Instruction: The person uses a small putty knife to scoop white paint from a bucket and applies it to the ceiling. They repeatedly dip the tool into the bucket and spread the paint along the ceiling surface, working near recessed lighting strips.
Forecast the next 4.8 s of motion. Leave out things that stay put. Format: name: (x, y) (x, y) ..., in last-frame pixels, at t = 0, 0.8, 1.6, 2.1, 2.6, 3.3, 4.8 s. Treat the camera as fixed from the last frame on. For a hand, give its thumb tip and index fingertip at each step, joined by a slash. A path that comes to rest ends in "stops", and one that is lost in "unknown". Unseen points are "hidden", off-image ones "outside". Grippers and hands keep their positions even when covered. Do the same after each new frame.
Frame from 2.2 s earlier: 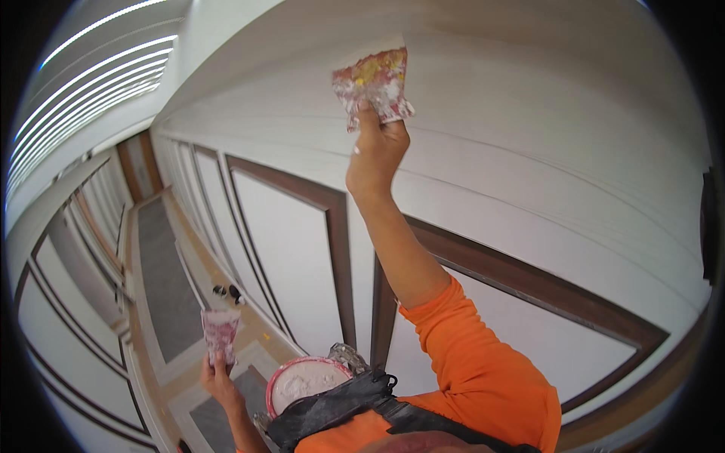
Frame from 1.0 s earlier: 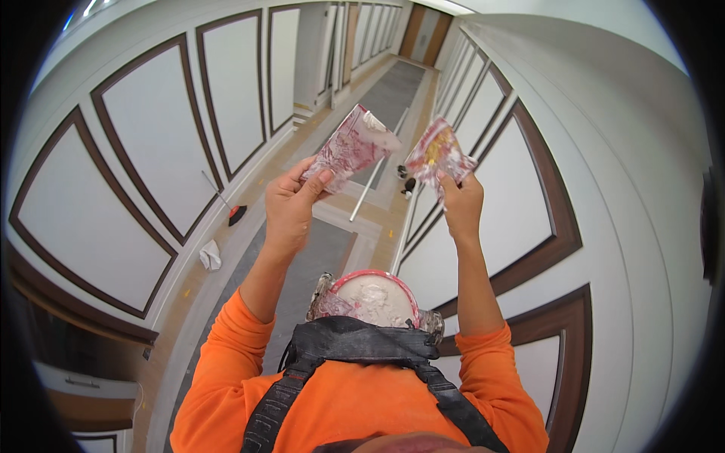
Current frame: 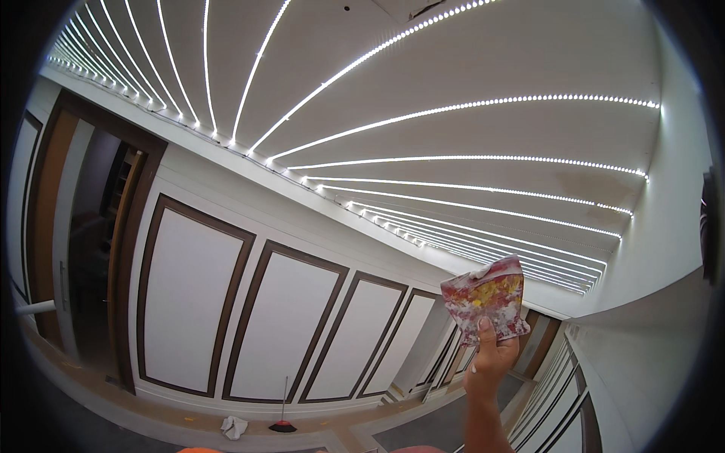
wide red putty knife with yellow patch: (486, 299) (600, 62) outside (617, 340) (524, 442) (606, 247) (606, 231)
paint-smeared pink putty knife: hidden hidden (422, 448) outside outside outside outside
left hand: outside (373, 449)/(377, 447) outside outside outside outside outside
right hand: (485, 321)/(491, 306) (592, 91)/(597, 50) outside (604, 365)/(618, 337) (522, 449)/(528, 443) (601, 252)/(604, 247) (602, 236)/(608, 229)

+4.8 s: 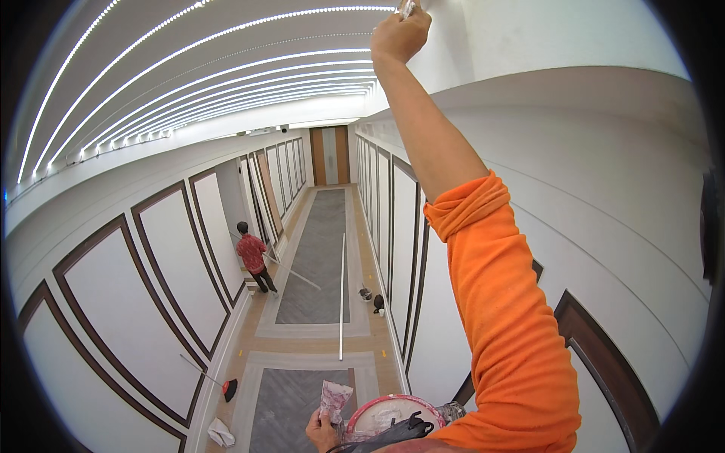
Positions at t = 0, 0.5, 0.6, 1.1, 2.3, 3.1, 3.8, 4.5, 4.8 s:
left hand: (324, 411)/(325, 406) (326, 411)/(326, 406) (325, 411)/(325, 406) (325, 411)/(323, 404) (338, 415)/(331, 408) (333, 413)/(330, 410) (332, 413)/(331, 412) (339, 416)/(330, 410) (338, 416)/(330, 410)

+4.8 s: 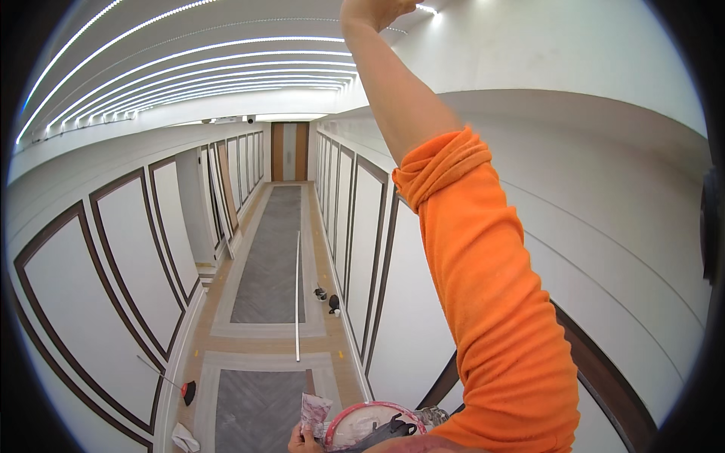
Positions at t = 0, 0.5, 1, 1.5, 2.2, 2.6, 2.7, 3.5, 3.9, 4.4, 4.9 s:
wide red putty knife with yellow patch: hidden (416, 10) (422, 7) (432, 3) (420, 19) (423, 7) (421, 7) (404, 116) (413, 6) outside (449, 2)
paint-smeared pink putty knife: (315, 413) (313, 414) (321, 410) (313, 410) (312, 410) (318, 412) (316, 410) (327, 401) (324, 412) stops
left hand: (316, 427)/(306, 421) (319, 427)/(308, 422) (312, 426)/(307, 421) (309, 419)/(306, 414) (303, 421)/(301, 416) (308, 422)/(307, 417) (309, 422)/(308, 417) (311, 412)/(309, 404) (313, 419)/(309, 413) stops

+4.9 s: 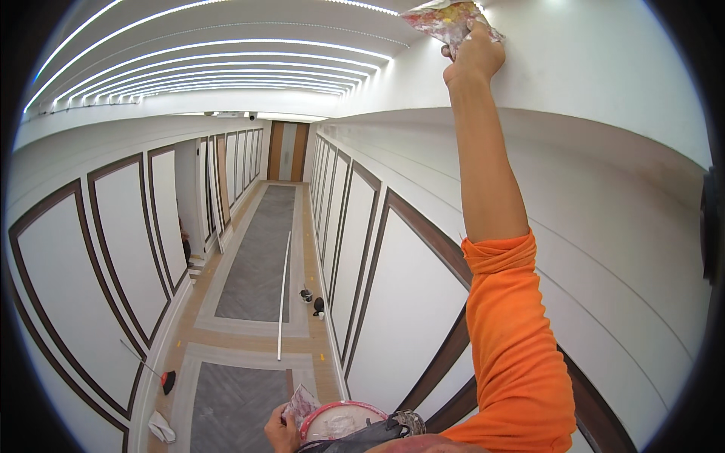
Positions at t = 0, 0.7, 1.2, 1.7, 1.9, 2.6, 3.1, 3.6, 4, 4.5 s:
wide red putty knife with yellow patch: (450, 22) (400, 28) (390, 45) (369, 182) (360, 337) (376, 380) (385, 402) (374, 421) (360, 438) (356, 434)
paint-smeared pink putty knife: (301, 404) (302, 405) (302, 405) (294, 403) (288, 397) (314, 379) (287, 423) (294, 419) stops
left hand: (290, 412)/(286, 406) (291, 412)/(287, 405) (292, 412)/(288, 406) (284, 408)/(282, 400) (279, 409)/(279, 402) (292, 387)/(300, 385) (271, 426)/(270, 423) (280, 426)/(275, 423) stops
right hand: (469, 18)/(468, 19) (413, 17)/outside (401, 32)/(408, 3) (387, 173)/(382, 127) (376, 333)/(346, 306) (364, 367)/(332, 356) (386, 401)/(387, 389) (376, 424)/(380, 418) (368, 437)/(368, 434) (366, 432)/(360, 432)

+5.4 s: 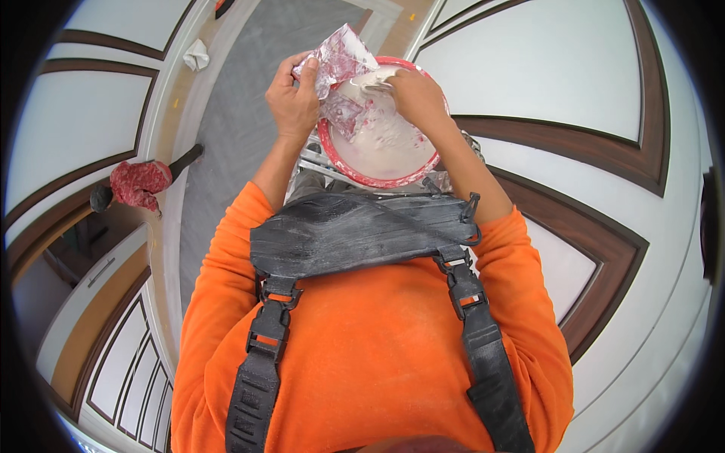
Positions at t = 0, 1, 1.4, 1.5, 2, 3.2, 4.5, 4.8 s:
wide red putty knife with yellow patch: (379, 82) (397, 97) (422, 111) (414, 107) (398, 105) (414, 115) hidden hidden
paint-smeared pink putty knife: (339, 59) (333, 57) (343, 62) (344, 60) (340, 61) (338, 61) (342, 61) (373, 87)
left hand: (313, 61)/(310, 56) (312, 63)/(309, 57) (319, 64)/(316, 59) (319, 63)/(316, 59) (315, 62)/(312, 58) (316, 63)/(312, 58) (327, 64)/(326, 57) (346, 81)/(343, 72)
right hand: (400, 92)/(391, 88) (415, 116)/(412, 112) (437, 116)/(434, 111) (425, 124)/(423, 116) (414, 119)/(407, 111) (426, 123)/(430, 119) (410, 143)/(407, 126) (431, 139)/(432, 127)

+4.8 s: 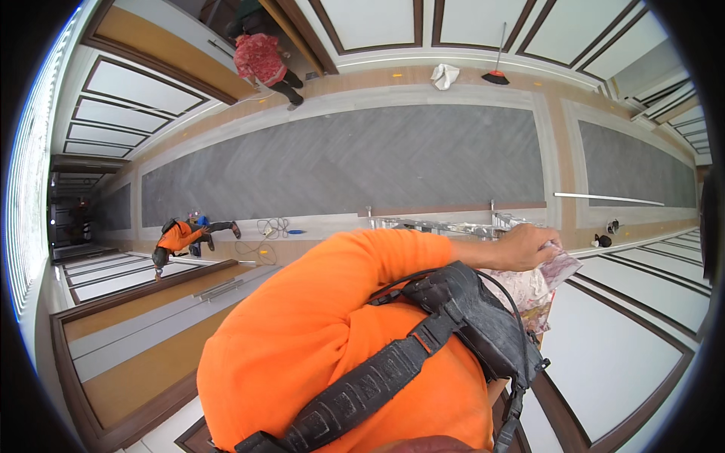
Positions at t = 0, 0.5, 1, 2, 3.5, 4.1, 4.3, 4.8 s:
wide red putty knife with yellow patch: hidden (535, 315) (511, 317) (513, 312) (508, 287) (522, 306) (515, 298) (518, 313)
paint-smeared pink putty knife: (553, 270) (511, 276) (509, 285) (514, 255) (487, 247) (492, 272) (500, 280) (510, 266)
left hand: (551, 251)/(552, 244) (505, 266)/(503, 259) (511, 275)/(508, 268) (501, 256)/(508, 246) (470, 243)/(477, 234) (485, 262)/(485, 258) (499, 271)/(499, 271) (503, 255)/(505, 253)
right hand: (516, 322)/(522, 317) (528, 328)/(531, 323) (499, 321)/(513, 316) (513, 322)/(514, 317) (499, 306)/(500, 297) (523, 312)/(524, 305) (512, 320)/(521, 308) (508, 325)/(520, 319)

